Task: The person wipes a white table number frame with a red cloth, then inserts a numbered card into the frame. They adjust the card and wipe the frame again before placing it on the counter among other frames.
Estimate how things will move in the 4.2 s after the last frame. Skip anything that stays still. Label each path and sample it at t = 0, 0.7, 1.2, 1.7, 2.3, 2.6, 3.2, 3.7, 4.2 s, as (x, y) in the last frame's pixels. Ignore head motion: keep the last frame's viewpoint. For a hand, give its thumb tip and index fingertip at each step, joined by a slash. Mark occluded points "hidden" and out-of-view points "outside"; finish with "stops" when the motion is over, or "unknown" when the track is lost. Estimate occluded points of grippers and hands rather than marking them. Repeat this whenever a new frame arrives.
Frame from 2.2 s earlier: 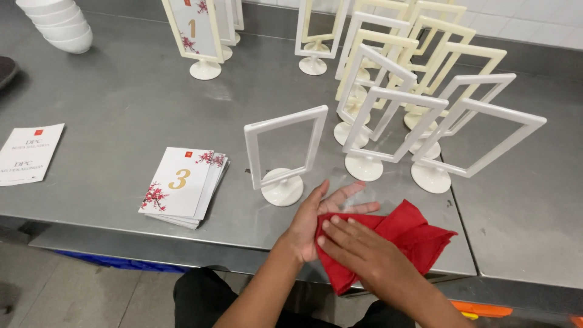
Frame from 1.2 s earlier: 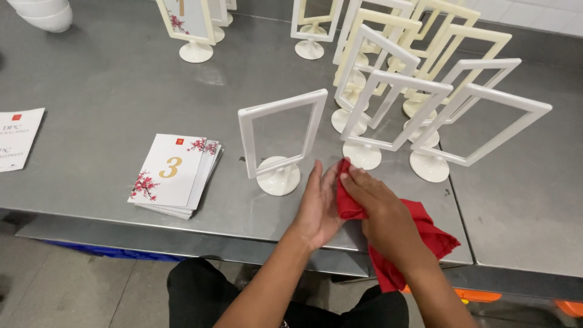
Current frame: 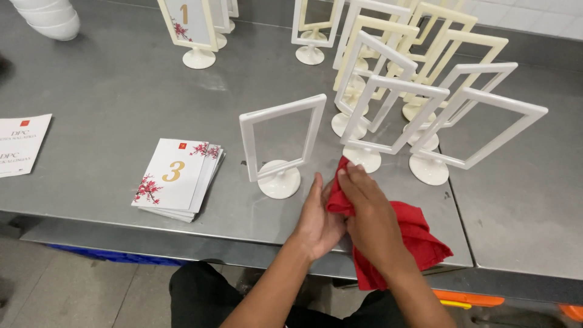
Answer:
red cloth: (405, 232) (393, 227) (396, 231) (433, 233) (365, 225) (410, 261) (436, 242) (434, 217) (357, 190)
clear plastic sheet: (332, 208) (348, 209) (363, 215) (362, 211) (347, 212) (344, 201) (344, 202) (340, 204) (321, 168)
left hand: (317, 175)/(351, 174) (320, 168)/(339, 168) (370, 181)/(353, 170) (358, 180)/(368, 168) (336, 171)/(380, 174) (309, 165)/(355, 172) (333, 167)/(349, 161) (330, 216)/(353, 175) (230, 175)/(250, 138)
right hand: (357, 210)/(337, 177) (390, 218)/(380, 178) (394, 226)/(396, 186) (437, 230)/(439, 191) (371, 217)/(358, 182) (360, 250)/(343, 223) (383, 253)/(360, 219) (370, 231)/(375, 194) (391, 167)/(387, 164)

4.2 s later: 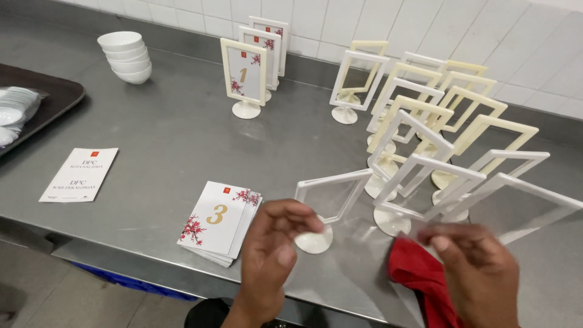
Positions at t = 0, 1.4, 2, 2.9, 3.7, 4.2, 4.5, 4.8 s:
red cloth: (426, 278) (426, 278) (426, 278) (426, 278) (426, 278) (427, 282) (425, 284) (445, 285)
number 3 card: (215, 216) (215, 216) (215, 216) (215, 216) (215, 216) (209, 215) (205, 214) (192, 204)
white table number frame: (330, 199) (335, 207) (333, 198) (323, 183) stops
clear plastic sheet: (369, 239) (370, 198) (345, 187) (323, 181) stops
left hand: (301, 245)/(313, 207) (323, 209)/(334, 200) (326, 199)/(326, 183) (303, 205)/(296, 173) (240, 212)/(226, 186) (202, 211)/(188, 213) (197, 206)/(190, 215) (178, 198)/(183, 204)
right hand: (430, 241)/(426, 237) (387, 202)/(385, 196) (365, 194)/(363, 185) (354, 168)/(347, 148) (382, 196)/(389, 163) (409, 302)/(421, 256) (411, 295)/(416, 257) (441, 285)/(435, 254)

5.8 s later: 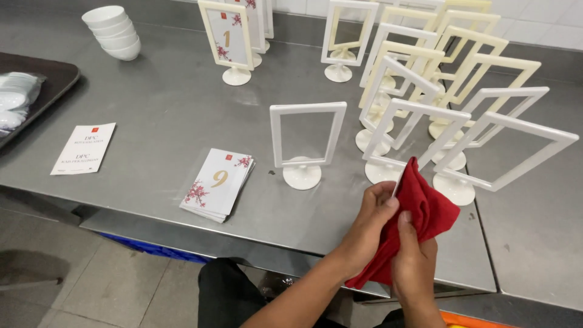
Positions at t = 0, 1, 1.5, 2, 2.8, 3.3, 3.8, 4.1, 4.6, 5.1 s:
red cloth: (414, 219) (399, 214) (401, 212) (397, 209) (383, 225) (419, 224) (444, 204) (378, 220) (382, 219) (410, 227)
number 3 card: (395, 193) (354, 209) (353, 211) (345, 208) (351, 180) (371, 192) (371, 191) (362, 180) (355, 174) (305, 192)
left hand: (390, 202)/(397, 189) (346, 190)/(385, 184) (341, 190)/(378, 191) (340, 187)/(375, 192) (328, 177)/(370, 181) (368, 187)/(362, 173) (358, 182)/(377, 175) (327, 175)/(380, 176) (327, 177)/(370, 177) (314, 190)/(322, 182)
right hand: (405, 216)/(400, 201) (357, 233)/(370, 200) (368, 197)/(381, 171) (359, 190)/(370, 166) (341, 233)/(348, 200) (438, 227)/(417, 226) (425, 213)/(426, 206) (336, 229)/(342, 193) (346, 223)/(352, 191) (382, 227)/(380, 197)

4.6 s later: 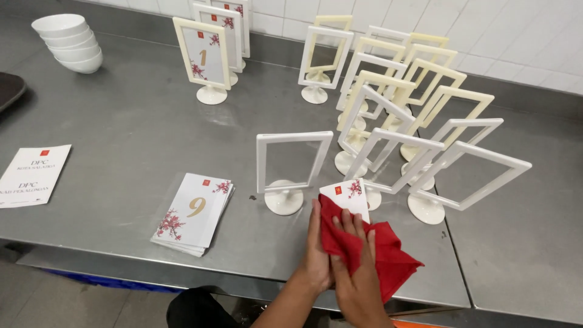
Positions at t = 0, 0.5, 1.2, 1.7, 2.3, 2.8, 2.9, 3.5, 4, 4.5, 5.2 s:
red cloth: (373, 248) (394, 250) (355, 246) stops
number 3 card: (348, 205) (304, 227) (355, 219) (399, 172) (361, 89) (342, 109) (336, 112) (318, 120) (298, 117) (301, 126) (294, 144)
left hand: (314, 203)/(354, 202) (301, 217)/(307, 208) (321, 241)/(296, 246) (284, 215)/(264, 208) (281, 146)/(285, 142) (282, 146)/(285, 143) (283, 146)/(286, 141) (285, 148)/(286, 145) (282, 151)/(285, 146) (282, 152)/(287, 149) (281, 164)/(281, 154)
right hand: (334, 250)/(338, 216) (365, 249)/(362, 219) (359, 238)/(357, 232) (384, 199)/(384, 186) (350, 118)/(355, 108) (341, 125)/(344, 112) (337, 126)/(339, 112) (330, 135)/(328, 116) (328, 105)/(325, 66) (331, 112)/(326, 86) (323, 129)/(317, 105)

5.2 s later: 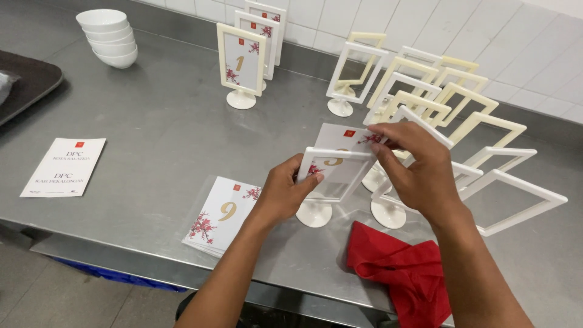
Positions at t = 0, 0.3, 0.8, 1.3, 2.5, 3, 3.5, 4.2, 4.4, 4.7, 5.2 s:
red cloth: (403, 268) (403, 268) (403, 268) (403, 268) (466, 263) (421, 256) (416, 251) (416, 259) (396, 278) (410, 263) (406, 254)
number 3 card: (337, 159) (328, 173) (327, 178) stops
clear plastic sheet: (222, 212) (222, 212) (222, 212) (224, 214) (402, 265) (380, 275) (379, 275) (378, 275) (398, 262) (375, 278) (372, 281)
left hand: (320, 177)/(319, 166) (314, 193)/(310, 181) (315, 191)/(310, 177) (231, 199)/(207, 180) (387, 267)/(374, 228) (375, 235)/(397, 236) (383, 253)/(410, 247) (363, 237)/(394, 231) (368, 245)/(400, 242) (364, 242)/(393, 235) (369, 252)/(389, 245)
right hand: (373, 147)/(371, 124) (362, 165)/(356, 148) (362, 174)/(361, 141) (385, 212)/(392, 182) (459, 276)/(451, 266) (395, 255)/(397, 236) (388, 254)/(390, 231) (400, 251)/(398, 263) (373, 268)/(376, 242) (398, 248)/(393, 257) (394, 248)/(394, 259)

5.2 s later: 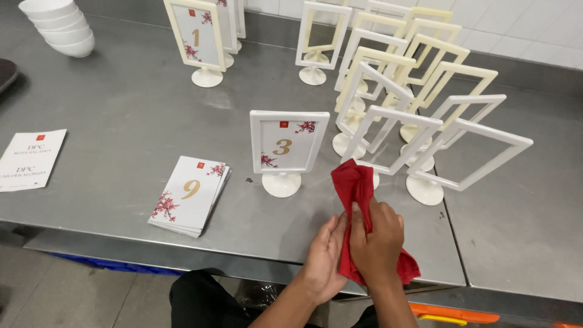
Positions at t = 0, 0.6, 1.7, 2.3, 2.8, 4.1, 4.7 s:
red cloth: (360, 211) (371, 212) (348, 208) (411, 207) (330, 222) (364, 221) (364, 221)
clear plastic sheet: (339, 244) (350, 244) (325, 221) (336, 216) (350, 209) (321, 94) (311, 100)
left hand: (334, 215)/(358, 208) (352, 214)/(362, 201) (309, 188)/(361, 183) (299, 181)/(348, 175) (298, 188)/(354, 186) (295, 131)/(283, 117) (296, 131)/(286, 128)
right hand: (357, 209)/(358, 220) (370, 211)/(367, 225) (343, 219)/(342, 192) (406, 207)/(401, 216) (327, 240)/(322, 218) (339, 86)/(344, 75) (327, 90)/(330, 79)

